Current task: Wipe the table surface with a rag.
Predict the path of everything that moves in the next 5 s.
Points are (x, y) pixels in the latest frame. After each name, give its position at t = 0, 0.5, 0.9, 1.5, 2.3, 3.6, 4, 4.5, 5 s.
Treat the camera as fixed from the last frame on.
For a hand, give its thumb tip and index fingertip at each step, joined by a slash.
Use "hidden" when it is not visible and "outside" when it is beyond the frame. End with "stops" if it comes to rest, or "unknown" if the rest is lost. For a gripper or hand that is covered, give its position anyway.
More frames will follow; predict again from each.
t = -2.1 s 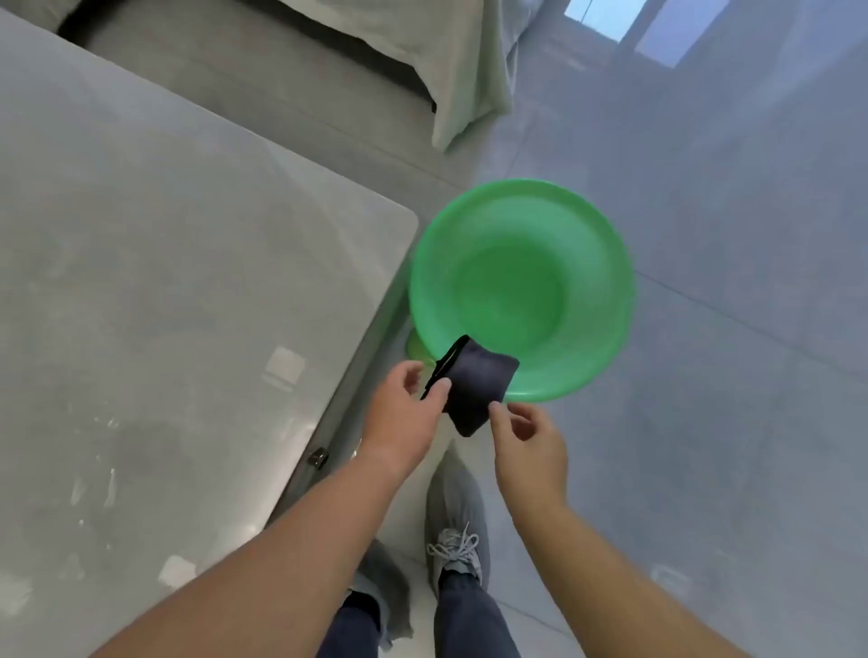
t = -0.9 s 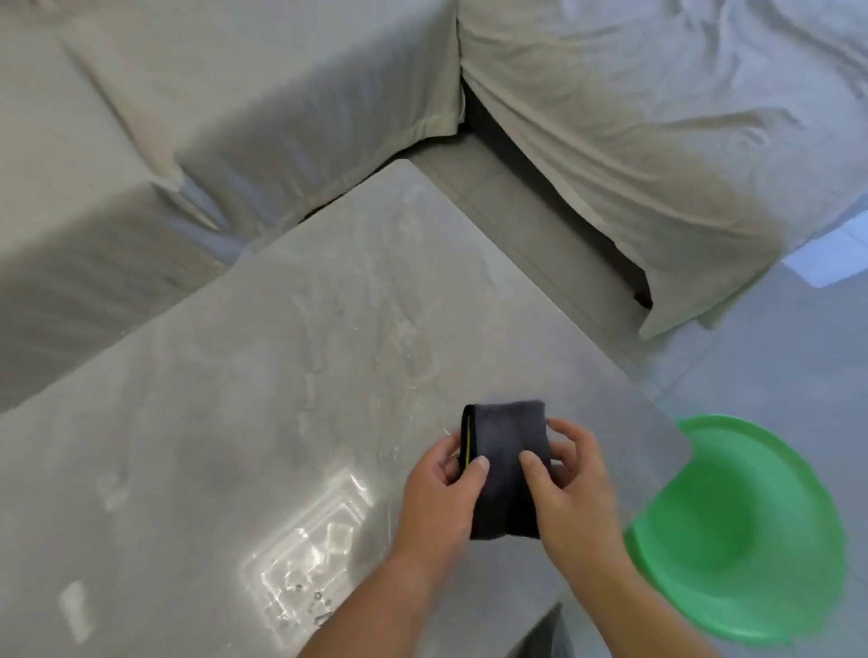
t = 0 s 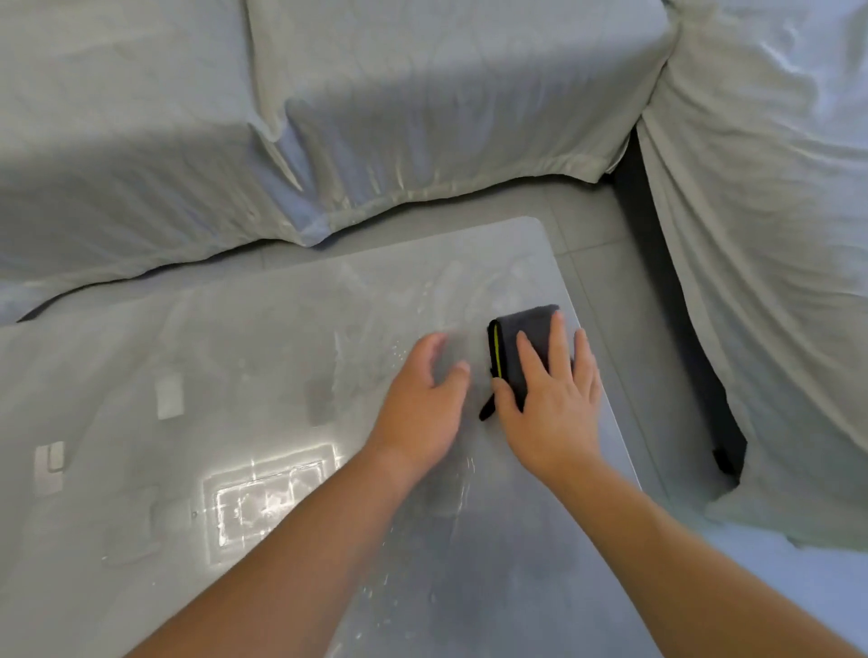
dark gray rag with yellow stripe: (529, 355) (493, 297) (454, 278) (449, 285) (460, 343) (549, 330) (499, 355) (432, 326) (475, 345)
left hand: (463, 359)/(459, 329) (367, 427)/(317, 361) (362, 422)/(321, 363) (360, 422)/(319, 362) (371, 428)/(321, 364) (377, 428)/(328, 361) (376, 450)/(338, 395) (376, 450)/(339, 396) (384, 521)/(344, 458)
right hand: (500, 379)/(521, 338) (454, 317)/(474, 270) (428, 303)/(431, 255) (433, 309)/(425, 267) (453, 372)/(432, 331) (527, 344)/(535, 299) (476, 384)/(477, 336) (424, 357)/(408, 314) (468, 378)/(454, 332)

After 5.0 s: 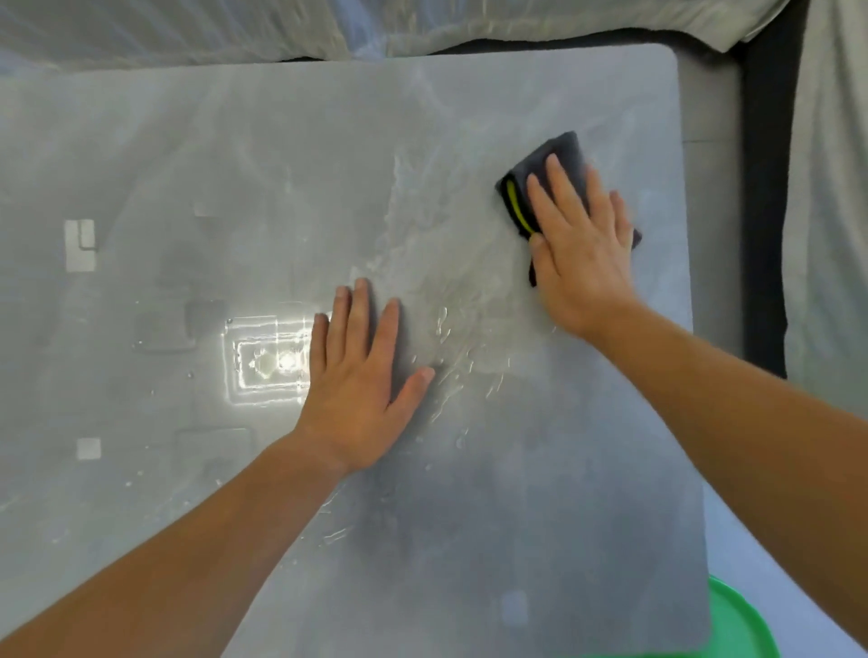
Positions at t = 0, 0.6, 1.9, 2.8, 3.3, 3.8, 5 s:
dark gray rag with yellow stripe: (560, 199) (577, 381) (476, 319) (531, 460) (604, 504) (635, 529) (442, 587)
left hand: (427, 361)/(391, 295) (445, 363)/(396, 303) (408, 457)/(373, 387) (432, 552)/(419, 467) (432, 577)/(428, 495) (442, 576)/(427, 498) (336, 537)/(315, 458)
right hand: (541, 237)/(537, 180) (553, 416)/(560, 360) (467, 359)/(454, 303) (503, 492)/(521, 437) (573, 538)/(595, 483) (604, 556)/(635, 505) (412, 617)/(430, 562)

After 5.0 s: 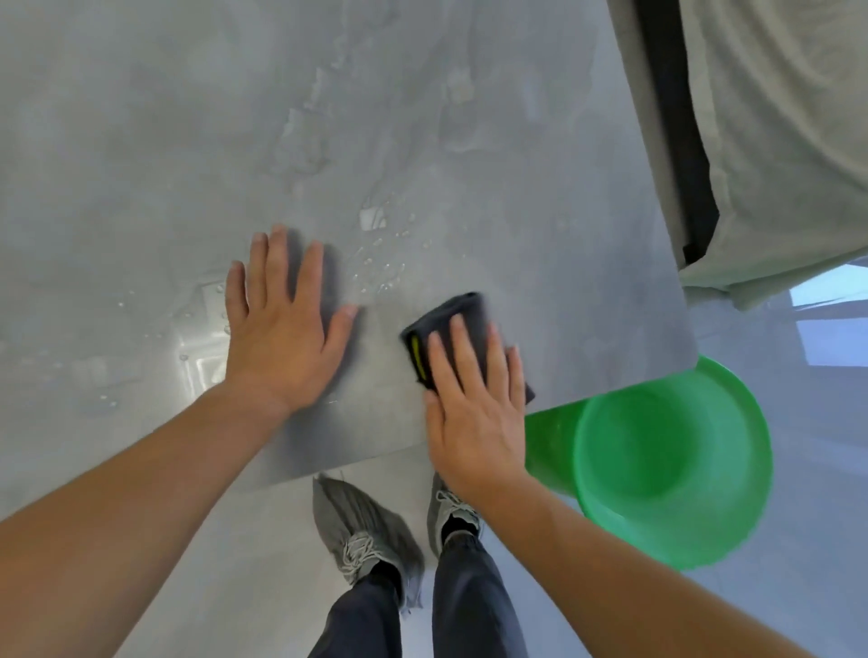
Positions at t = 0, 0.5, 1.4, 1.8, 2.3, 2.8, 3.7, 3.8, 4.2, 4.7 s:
dark gray rag with yellow stripe: (458, 353) (431, 326) (372, 228) (354, 152) (342, 42) outside outside outside (209, 18) (254, 120)
left hand: (349, 300)/(313, 243) (325, 285)/(296, 230) (322, 285)/(293, 227) (280, 181)/(252, 146) (260, 118)/(230, 106) (210, 46)/(187, 35) (190, 110)/(159, 69) (194, 114)/(156, 65) (171, 132)/(135, 81) (192, 219)/(154, 163)
right hand: (436, 389)/(443, 333) (415, 367)/(406, 311) (369, 271)/(345, 224) (352, 195)/(327, 151) (344, 79)/(320, 35) outside outside (176, 14)/outside (220, 62)/(188, 21) (276, 156)/(238, 111)

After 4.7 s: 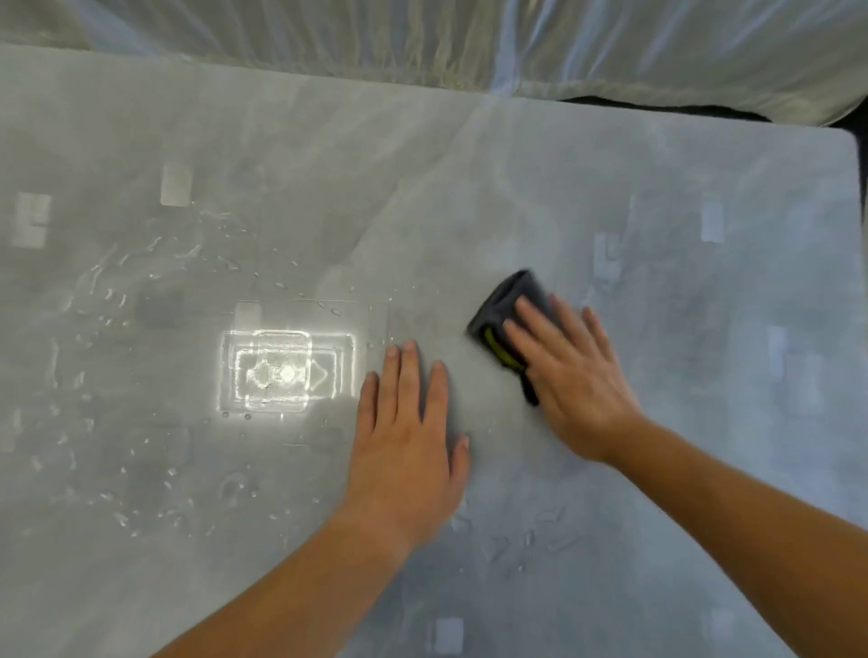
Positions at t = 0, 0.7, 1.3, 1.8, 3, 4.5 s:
dark gray rag with yellow stripe: (526, 328) (534, 364) (552, 439) (610, 470) (449, 594) (448, 411)
left hand: (463, 427)/(434, 355) (456, 481)/(426, 410) (472, 525)/(437, 447) (480, 594)/(451, 503) (329, 648)/(322, 562) (326, 546)/(317, 481)
right hand: (537, 367)/(513, 315) (506, 405)/(511, 348) (561, 481)/(540, 431) (623, 517)/(598, 465) (424, 624)/(418, 567) (424, 449)/(425, 391)

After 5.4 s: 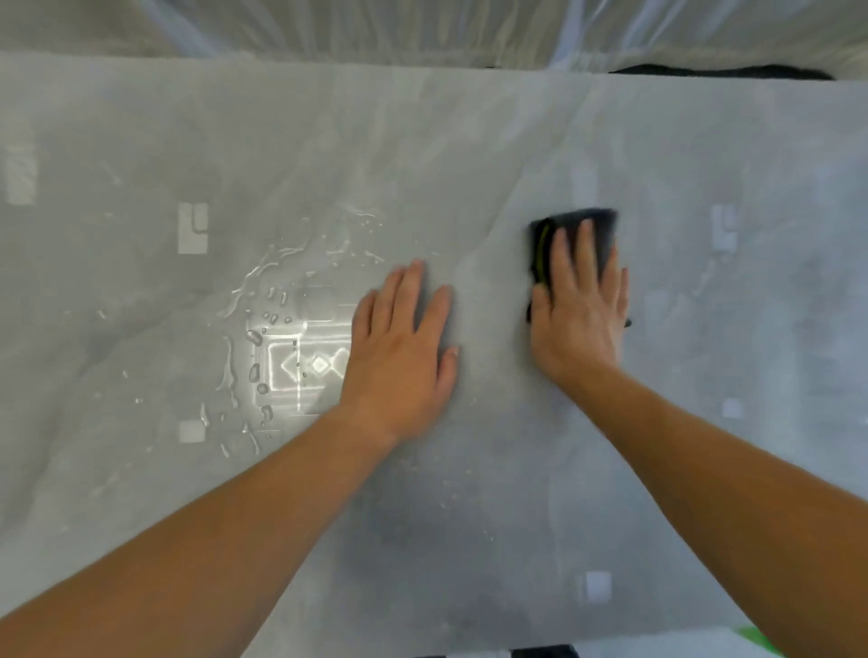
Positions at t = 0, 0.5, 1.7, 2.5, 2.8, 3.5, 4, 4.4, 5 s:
dark gray rag with yellow stripe: (575, 261) (568, 229) (497, 81) (495, 169) (448, 291) (440, 364) (432, 413) (426, 466) (509, 499)
left hand: (450, 342)/(438, 289) (449, 301)/(432, 260) (454, 298)/(432, 261) (394, 342)/(355, 290) (384, 338)/(354, 285) (369, 405)/(350, 348) (359, 432)/(340, 370) (349, 523)/(329, 454) (354, 622)/(336, 546)
right hand: (541, 286)/(560, 233) (532, 258)/(549, 205) (474, 101)/(478, 47) (483, 197)/(478, 147) (462, 322)/(437, 278) (431, 405)/(425, 351) (431, 457)/(416, 404) (427, 510)/(408, 456) (511, 538)/(497, 489)

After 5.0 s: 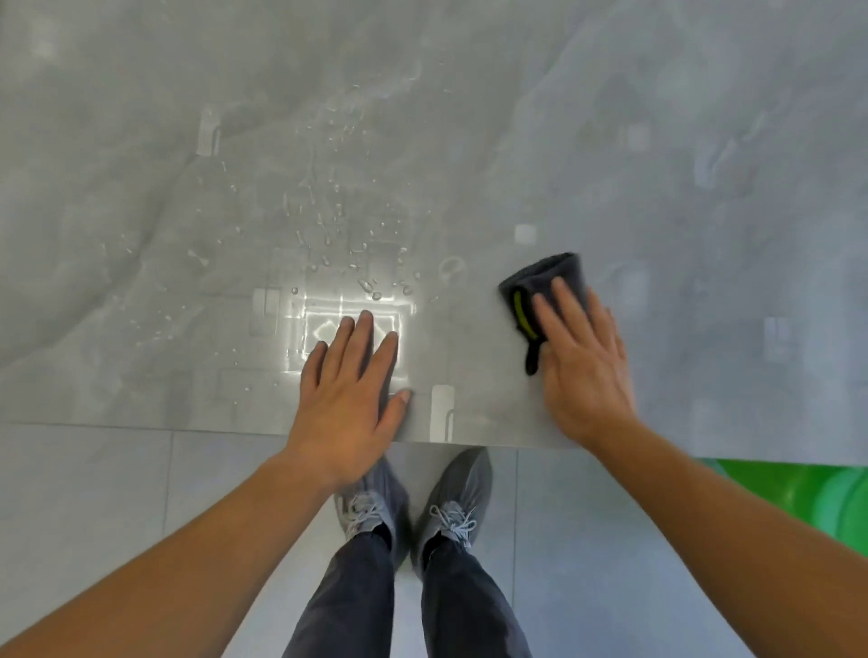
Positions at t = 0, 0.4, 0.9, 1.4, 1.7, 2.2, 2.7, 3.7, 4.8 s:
dark gray rag with yellow stripe: (552, 307) (540, 365) (426, 322) (443, 264) (382, 303) (392, 259) (425, 189) (469, 0) outside
left hand: (404, 385)/(390, 328) (399, 388)/(390, 332) (325, 341)/(309, 293) (319, 346)/(307, 294) (315, 348)/(305, 293) (303, 342)/(309, 307) (309, 209)/(305, 166) (349, 126)/(331, 94) (298, 65)/(292, 32)
right hand: (550, 348)/(541, 295) (535, 403)/(535, 355) (404, 352)/(413, 303) (424, 291)/(433, 245) (368, 337)/(368, 292) (372, 290)/(383, 249) (412, 221)/(413, 175) (443, 26)/outside outside

